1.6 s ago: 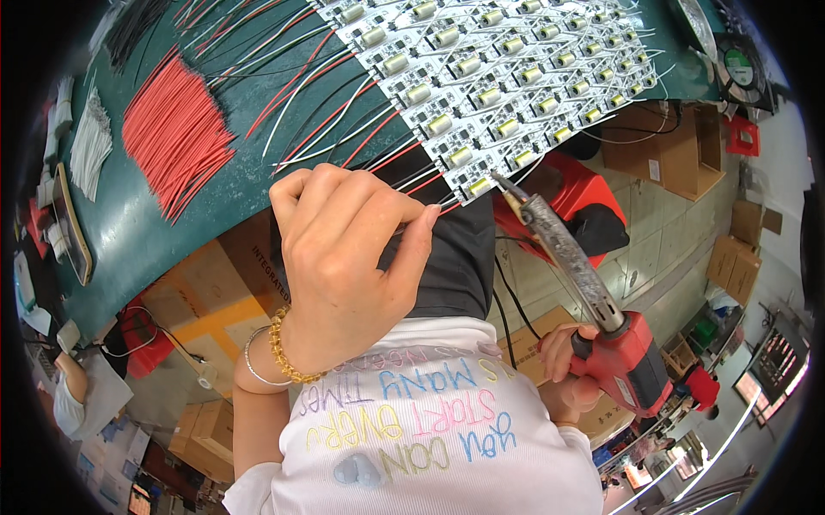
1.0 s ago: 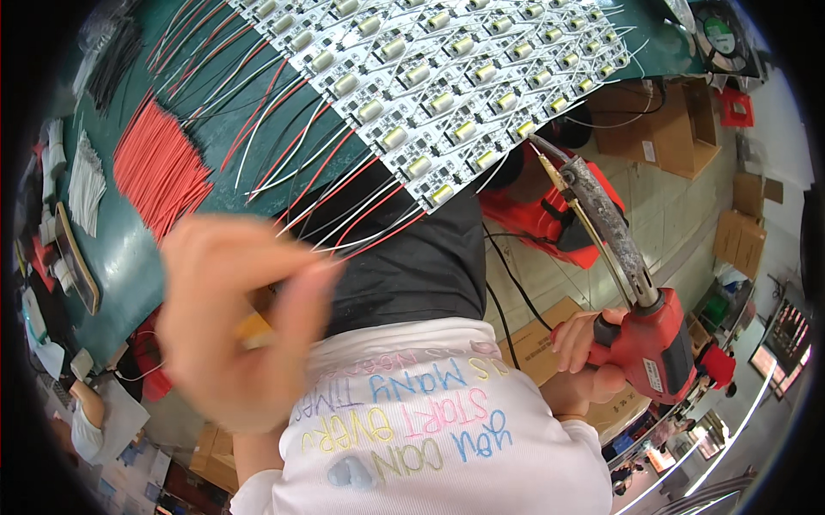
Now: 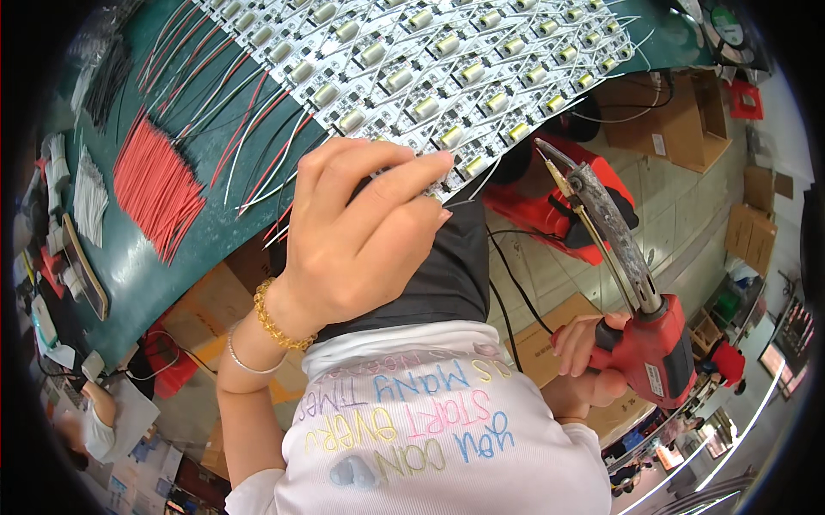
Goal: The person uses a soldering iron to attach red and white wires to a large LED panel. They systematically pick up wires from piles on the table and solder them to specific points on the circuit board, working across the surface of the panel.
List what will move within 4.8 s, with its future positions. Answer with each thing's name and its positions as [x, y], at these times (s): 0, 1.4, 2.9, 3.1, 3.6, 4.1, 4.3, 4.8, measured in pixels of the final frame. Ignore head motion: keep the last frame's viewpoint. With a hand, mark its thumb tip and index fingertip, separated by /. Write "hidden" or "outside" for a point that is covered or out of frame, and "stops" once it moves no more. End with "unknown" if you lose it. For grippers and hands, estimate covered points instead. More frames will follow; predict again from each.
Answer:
red soldering gun: [644, 337] [621, 347] [651, 335] [648, 333] [633, 348] [609, 342] [604, 340] [613, 345]
single thin black wire: hidden hidden [442, 219] [458, 223] [430, 182] [442, 179] stops
left hand: [418, 206]/[423, 206] [408, 188]/[407, 186] [408, 215]/[413, 219] [416, 218]/[426, 213] [404, 187]/[405, 184] [415, 186]/[415, 185] stops
right hand: [614, 408]/[605, 304] [548, 376]/[580, 315] [617, 419]/[605, 306] [615, 407]/[607, 297] [601, 402]/[592, 320] [568, 363]/[558, 371] [552, 367]/[555, 357] [567, 397]/[567, 317]

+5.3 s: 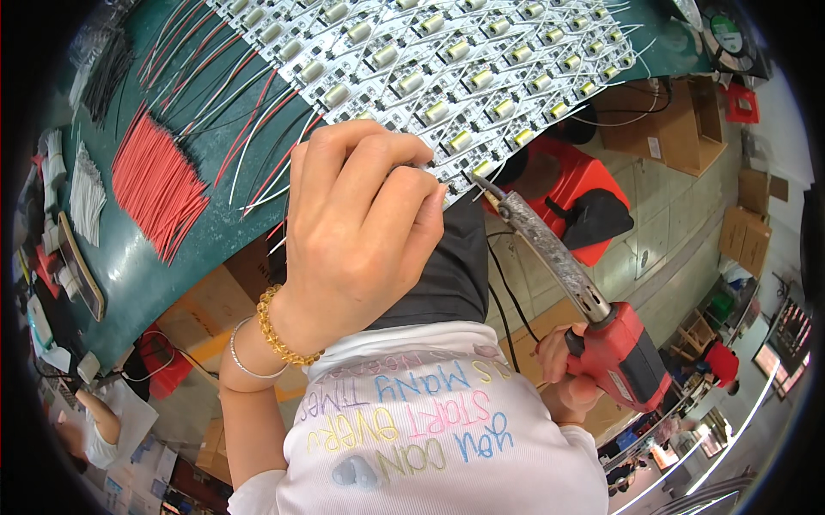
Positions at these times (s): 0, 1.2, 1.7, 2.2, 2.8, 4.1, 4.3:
red soldering gun: [615, 345] [633, 147] [594, 132] [632, 186] [623, 186] [640, 337] [649, 323]
small bunch of black wires: hidden hidden hidden [120, 67] [112, 64] [417, 132] [451, 153]
left hand: [422, 189]/[420, 189] [119, 168]/[106, 161] [131, 54]/[120, 49] [115, 73]/[115, 62] [100, 66]/[100, 69] [381, 136]/[375, 135] [409, 144]/[403, 139]
right hand: [565, 395]/[570, 328] [560, 146]/[560, 142] [508, 143]/[546, 104] [535, 180]/[573, 140] [543, 187]/[570, 150] [599, 404]/[583, 301] [606, 387]/[591, 290]

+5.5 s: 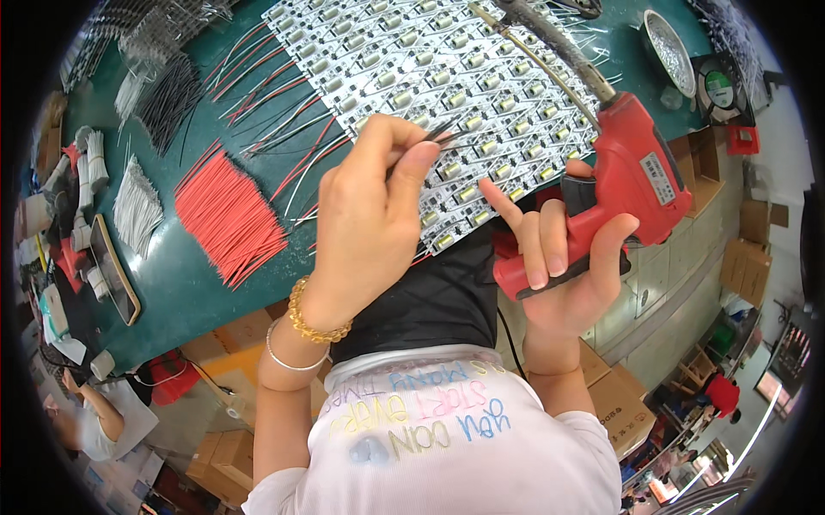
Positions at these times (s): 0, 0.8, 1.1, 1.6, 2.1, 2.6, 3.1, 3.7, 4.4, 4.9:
red soldering gun: [625, 154] [608, 126] [600, 125] [602, 181] [590, 182] [613, 211] [538, 136] [592, 106] [550, 99] [601, 121]
small bunch of black wires: [434, 135] [449, 121] [448, 124] [446, 128] [410, 162] [416, 228] [373, 206] [425, 85] [366, 123] [373, 73]
left hand: [422, 150]/[416, 153] [442, 134]/[435, 135] [433, 137]/[432, 141] [429, 139]/[429, 147] [395, 173]/[396, 176] [397, 227]/[399, 214] [365, 217]/[367, 207] [419, 99]/[415, 108] [354, 136]/[360, 132] [380, 78]/[388, 92]
right hand: [645, 217]/[569, 156] [624, 183]/[538, 126] [596, 188]/[529, 133] [605, 244]/[526, 164] [576, 259]/[514, 165] [593, 290]/[535, 178] [537, 228]/[465, 139] [603, 159]/[522, 94] [564, 166]/[471, 97] [606, 179]/[530, 109]

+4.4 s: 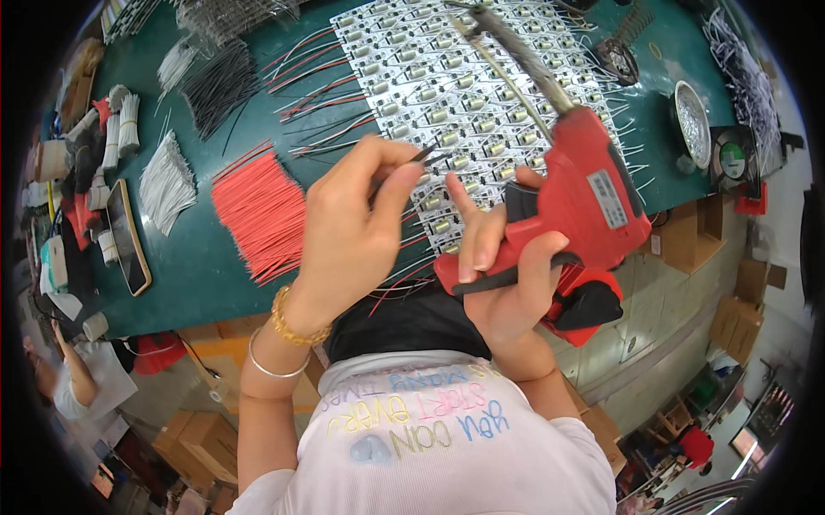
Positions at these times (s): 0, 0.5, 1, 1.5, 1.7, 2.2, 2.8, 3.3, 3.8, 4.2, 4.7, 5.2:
red soldering gun: [586, 176] [623, 199] [667, 251] [685, 261] [680, 259] [678, 252] [679, 247] [674, 247] [682, 250] [673, 240] [674, 245] [700, 229]
large white LED panel: [487, 113] [487, 113] [500, 123] [504, 114] [500, 113] [500, 109] stops
small bunch of black wires: [421, 157] [437, 112] [405, 125] [389, 104] [458, 81] [385, 140] [444, 55] [362, 106] [447, 50] [434, 49] [430, 46] [414, 111]
left hand: [409, 167]/[413, 163] [443, 120]/[445, 132] [407, 125]/[408, 143] [389, 122]/[390, 133] [446, 84]/[442, 101] [371, 137]/[359, 150] [439, 56]/[434, 78] [359, 107]/[349, 127] [436, 44]/[432, 64] [430, 46]/[427, 67] [425, 48]/[420, 66] [392, 111]/[389, 119]
right hand: [587, 235]/[521, 158] [617, 248]/[566, 177] [641, 289]/[620, 219] [653, 278]/[649, 227] [648, 277]/[645, 226] [645, 266]/[642, 220] [647, 258]/[644, 217] [644, 257]/[641, 217] [649, 257]/[647, 217] [640, 249]/[638, 209] [640, 252]/[640, 212] [661, 254]/[653, 195]

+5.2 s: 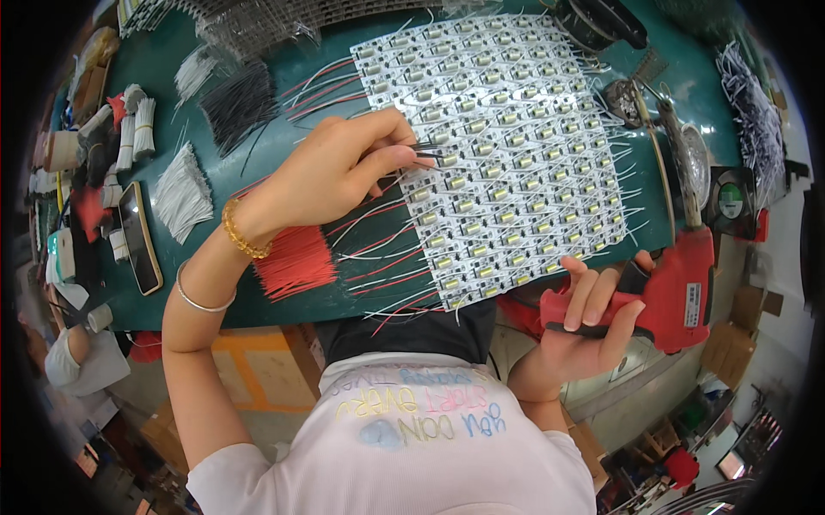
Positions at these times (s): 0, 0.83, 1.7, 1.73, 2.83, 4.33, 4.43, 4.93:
red soldering gun: [681, 281] [583, 402] [563, 404] [567, 408] [571, 402] [563, 386] stops
small bunch of black wires: [424, 152] [455, 240] [445, 237] [446, 238] [445, 228] stops
left hand: [404, 152]/[400, 157] [437, 248]/[428, 248] [435, 249]/[425, 247] [432, 248]/[420, 246] [427, 235]/[422, 233] [433, 232]/[422, 236] stops
right hand: [641, 301]/[641, 245] [542, 434]/[555, 367] [521, 434]/[522, 387] [530, 434]/[525, 389] [528, 440]/[536, 368] [505, 407]/[510, 381] [502, 408]/[504, 382] [503, 426]/[519, 369]

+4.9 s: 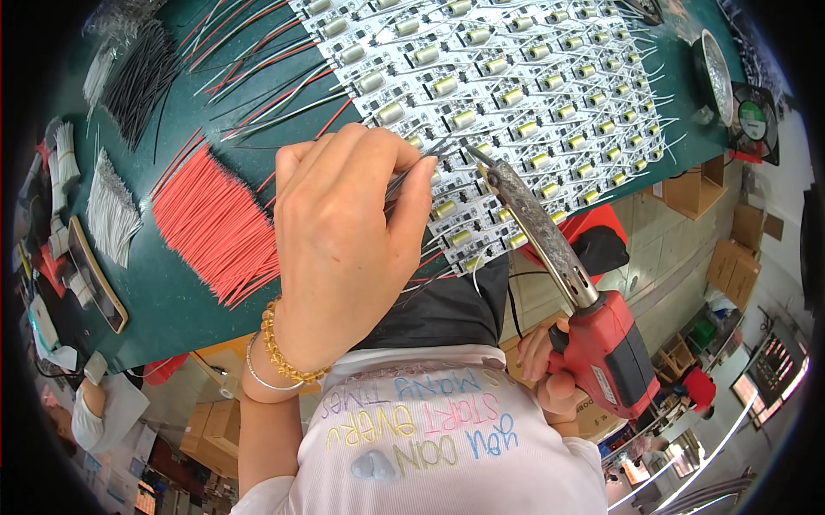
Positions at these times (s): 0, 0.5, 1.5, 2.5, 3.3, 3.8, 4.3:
red soldering gun: [601, 340] [602, 337] [610, 338] [597, 310] [622, 297] [607, 288] [608, 297]
small bunch of black wires: [434, 151] [427, 149] [425, 140] [410, 122] [238, 107] [394, 94] [396, 92]
left hand: [419, 169]/[403, 177] [413, 168]/[398, 177] [405, 156]/[393, 170] [405, 141]/[383, 157] [239, 135]/[234, 139] [386, 109]/[369, 114] [389, 106]/[368, 111]
right hand: [540, 393]/[547, 318] [530, 372]/[531, 342] [542, 394]/[560, 308] [561, 329]/[546, 307] [560, 367]/[570, 271] [557, 341]/[555, 280] [556, 352]/[552, 280]

